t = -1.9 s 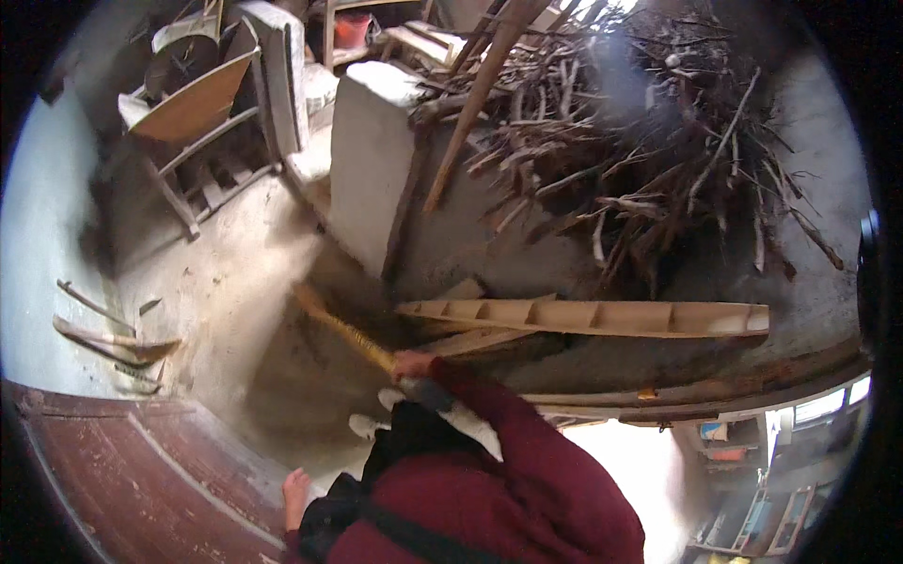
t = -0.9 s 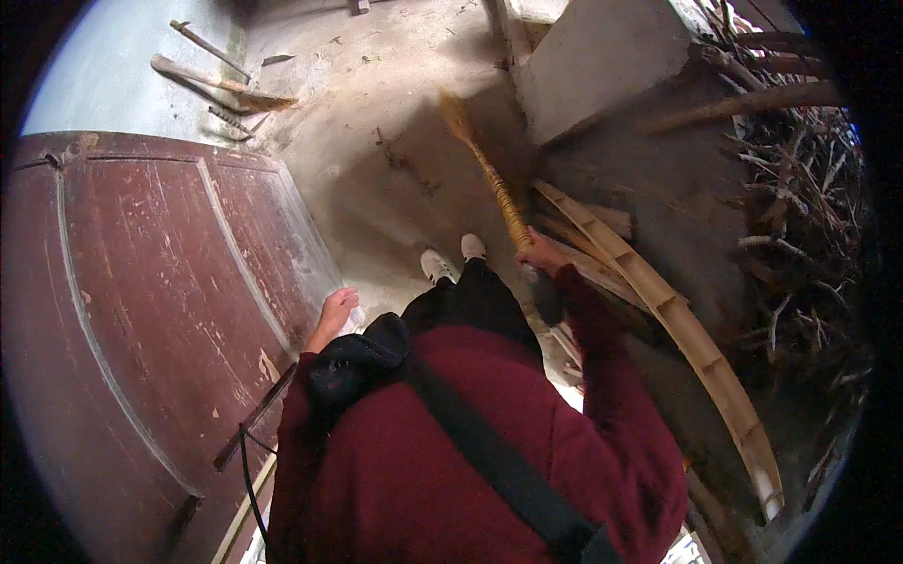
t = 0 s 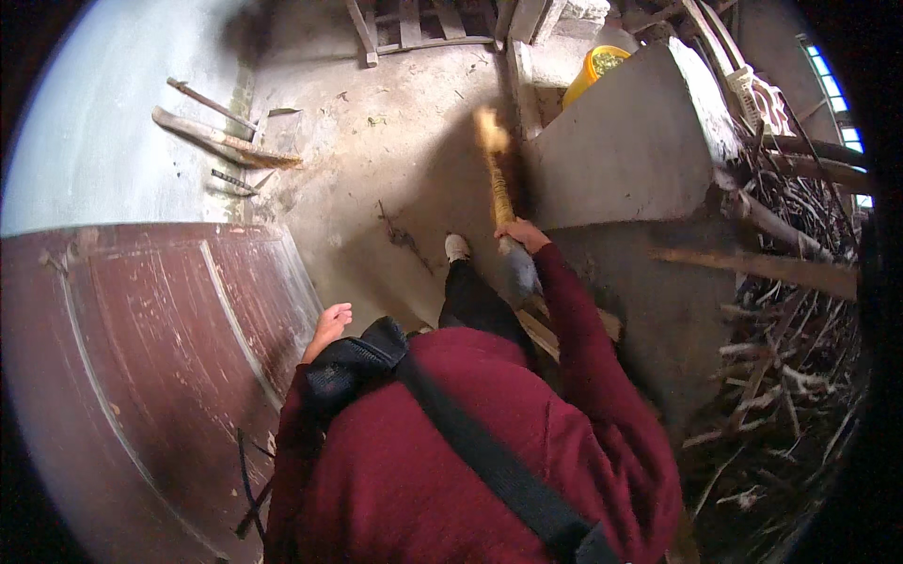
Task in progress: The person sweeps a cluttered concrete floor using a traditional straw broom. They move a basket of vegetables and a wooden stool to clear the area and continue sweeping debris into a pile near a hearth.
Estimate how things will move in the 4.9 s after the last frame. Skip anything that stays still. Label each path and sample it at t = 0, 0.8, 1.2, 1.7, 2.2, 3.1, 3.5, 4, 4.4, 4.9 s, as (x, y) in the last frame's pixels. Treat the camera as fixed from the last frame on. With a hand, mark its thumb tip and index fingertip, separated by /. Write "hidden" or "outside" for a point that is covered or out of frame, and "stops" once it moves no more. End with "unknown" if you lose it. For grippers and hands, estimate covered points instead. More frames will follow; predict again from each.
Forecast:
straw broom with yellow-wrapped handle: (499, 190) (494, 102) (461, 69) (448, 71) (397, 42) (374, 93) (403, 60) (403, 87) (402, 140) (347, 124)
left hand: (346, 313)/(348, 306) (348, 197)/(353, 192) (324, 162)/(330, 158) (332, 169)/(336, 165) (344, 177)/(348, 177) (383, 192)/(384, 193) (395, 204)/(395, 203) (389, 230)/(390, 226) (410, 259)/(410, 255) (419, 261)/(418, 258)
right hand: (501, 233)/(501, 224) (517, 147)/(516, 141) (466, 103)/(471, 102) (456, 110)/(461, 105) (439, 60)/(429, 50) (435, 72)/(409, 74) (476, 53)/(452, 51) (484, 77)/(463, 73) (467, 126)/(444, 126) (400, 122)/(381, 114)

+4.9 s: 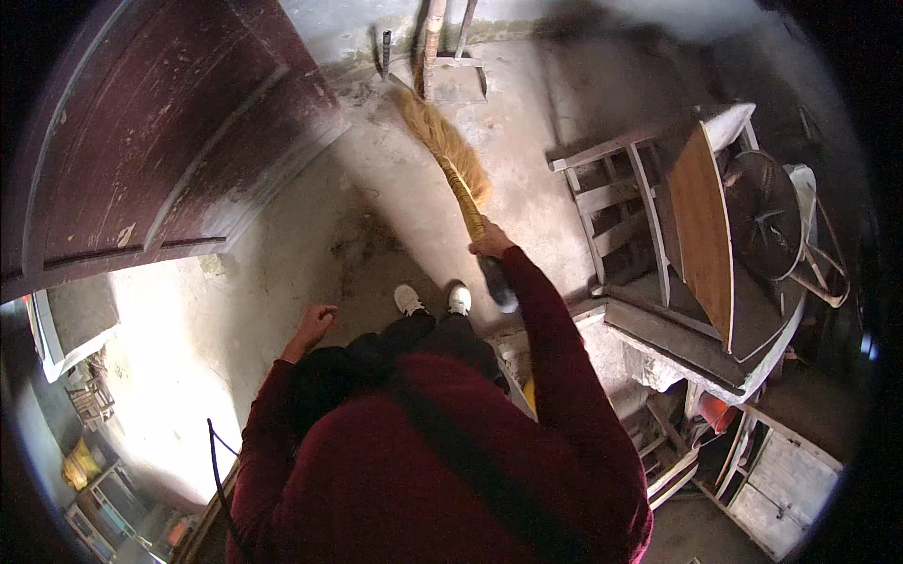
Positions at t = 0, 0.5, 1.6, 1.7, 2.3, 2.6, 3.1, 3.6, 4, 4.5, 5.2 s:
straw broom with yellow-wrapped handle: (460, 190) (424, 204) (296, 267) (280, 271) (232, 267) (259, 259) (458, 213) (362, 223) (367, 196) (336, 230) (394, 231)
left hand: (330, 315)/(335, 309) (329, 310)/(332, 304) (378, 365)/(379, 360) (376, 365)/(377, 361) (413, 317)/(412, 314) (431, 233)/(427, 236) (503, 178)/(498, 183) (500, 181)/(493, 185) (503, 186)/(496, 190) (492, 185)/(486, 188) (499, 183)/(493, 185)
right hand: (469, 252)/(479, 224) (498, 265)/(485, 227) (349, 263)/(334, 255) (333, 253)/(315, 249) (261, 226)/(255, 234) (275, 209)/(273, 216) (424, 157)/(427, 165) (359, 144)/(351, 171) (349, 128)/(346, 149) (343, 147)/(328, 175) (388, 168)/(385, 187)

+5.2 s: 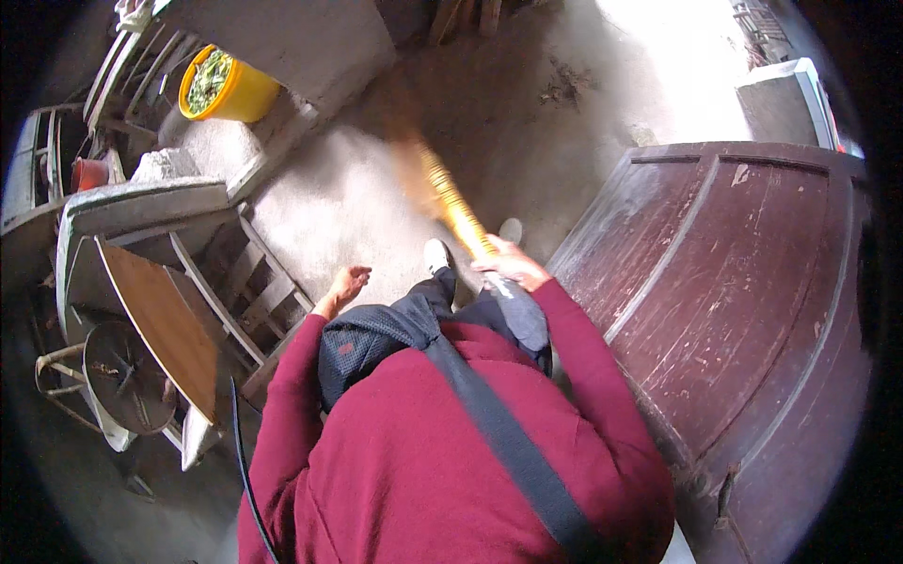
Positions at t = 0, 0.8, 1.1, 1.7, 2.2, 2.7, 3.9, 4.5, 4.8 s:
straw broom with yellow-wrapped handle: (451, 200) (624, 116) (625, 95) (619, 67) (619, 55) (610, 82) (712, 53) (716, 23) (734, 44)
left hand: (365, 276)/(370, 271) (434, 198)/(435, 193) (444, 182)/(448, 175) (463, 72)/(465, 75) (457, 33)/(462, 38) (444, 38)/(446, 43) outside/(586, 3) outside outside
right hand: (474, 264)/(472, 244) (638, 169)/(636, 160) (622, 149)/(626, 139) (613, 119)/(618, 110) (606, 98)/(615, 93) (570, 69)/(566, 74) (703, 63)/(700, 65) (710, 27)/(705, 28) (728, 54)/(724, 55)

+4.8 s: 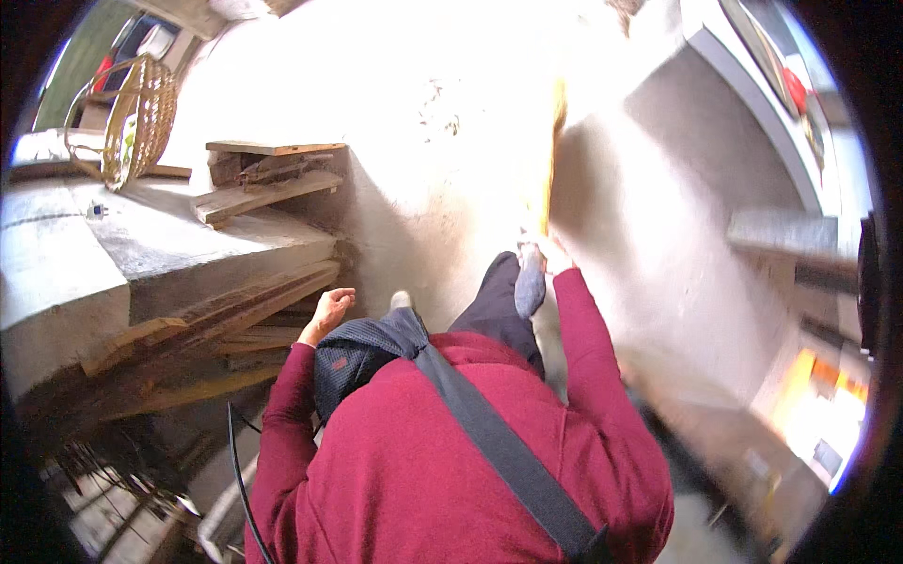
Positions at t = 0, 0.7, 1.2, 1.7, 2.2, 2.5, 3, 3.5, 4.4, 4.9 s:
straw broom with yellow-wrapped handle: (540, 183) (507, 151) (498, 190) (519, 286) (515, 245) (513, 256) (525, 215) (550, 104) (598, 50) (587, 42)
left hand: (349, 298)/(354, 292) (436, 282)/(436, 274) (524, 277)/(517, 272) (577, 282)/(566, 280) (618, 233)/(580, 266) (613, 230)/(581, 253) (632, 228)/(584, 254) (634, 139)/(590, 139) (662, 96)/(622, 85) (647, 75)/(612, 67)
right hand: (528, 237)/(526, 233) (571, 194)/(565, 187) (571, 167)/(559, 170) (558, 262)/(556, 261) (570, 263)/(553, 254) (555, 261)/(545, 254) (570, 246)/(558, 234) (576, 138)/(572, 132) (611, 84)/(609, 79) (591, 76)/(590, 72)

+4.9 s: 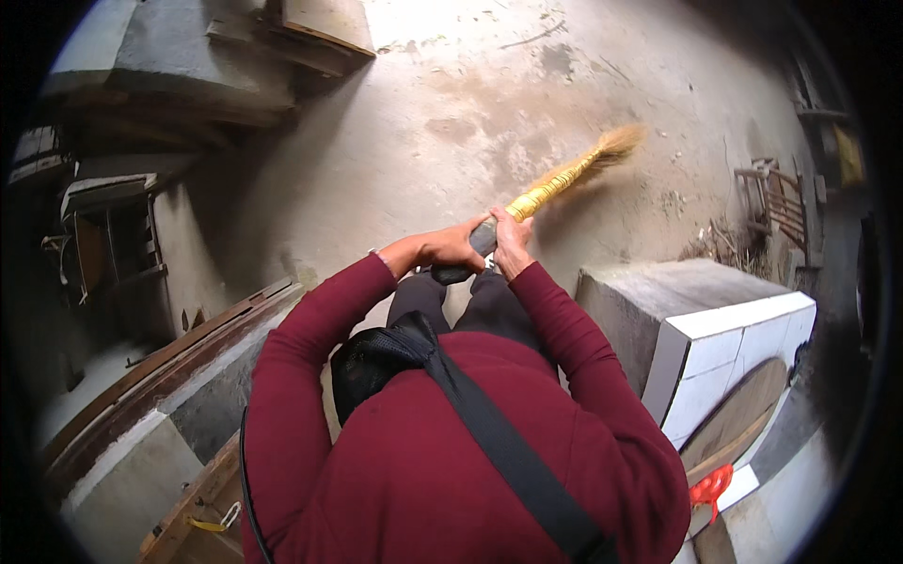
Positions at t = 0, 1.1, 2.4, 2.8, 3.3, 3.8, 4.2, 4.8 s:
straw broom with yellow-wrapped handle: (550, 188) (291, 123) (398, 46) (518, 60) outside outside outside outside
left hand: (483, 269)/(492, 225) (290, 174)/(276, 161) (398, 98)/(379, 81) (516, 103)/(502, 87) (447, 27)/(433, 16) outside outside outside
right hand: (492, 210)/(513, 209) (278, 172)/(282, 173) (380, 84)/(390, 81) (503, 86)/(508, 88) (437, 27)/(449, 28) (363, 12)/(370, 14) outside outside

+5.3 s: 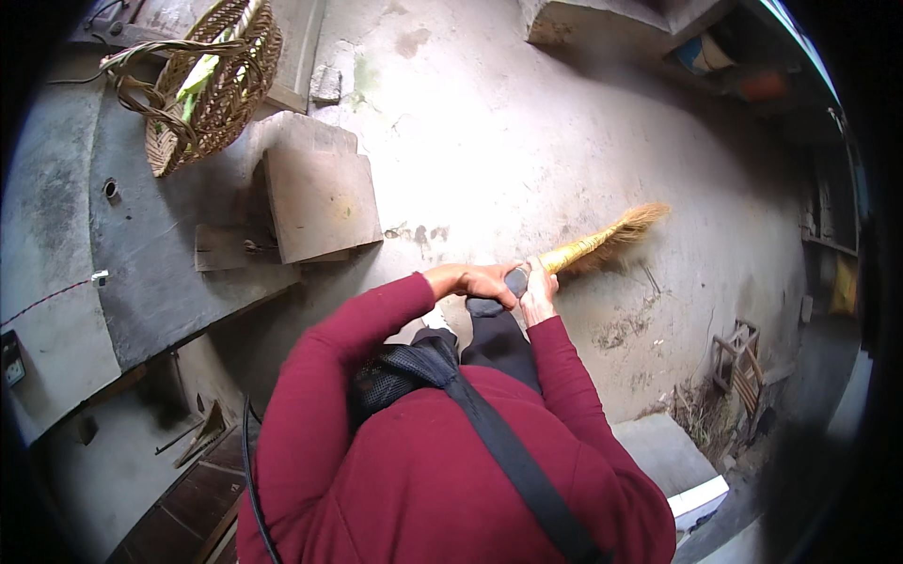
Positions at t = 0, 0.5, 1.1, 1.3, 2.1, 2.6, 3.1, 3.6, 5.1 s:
straw broom with yellow-wrapped handle: (576, 251) (398, 131) (375, 61) (349, 57) (361, 7) outside outside outside outside
wicker basket of vegetables: (214, 85) (214, 85) (225, 101) (229, 104) (231, 131) (227, 134) (225, 140) (221, 142) (240, 118)
left hand: (510, 309)/(526, 279) (412, 196)/(404, 158) (232, 86)/(211, 82) (238, 80)/(222, 89) (244, 96)/(225, 106) (236, 102)/(220, 106) (233, 113)/(223, 113) (236, 115)/(224, 117) (191, 63)/(191, 61)
right hand: (527, 256)/(535, 260) (407, 176)/(409, 170) (386, 103)/(389, 95) (370, 81)/(373, 78) (376, 19)/(379, 20) (353, 1)/(357, 7) outside outside outside

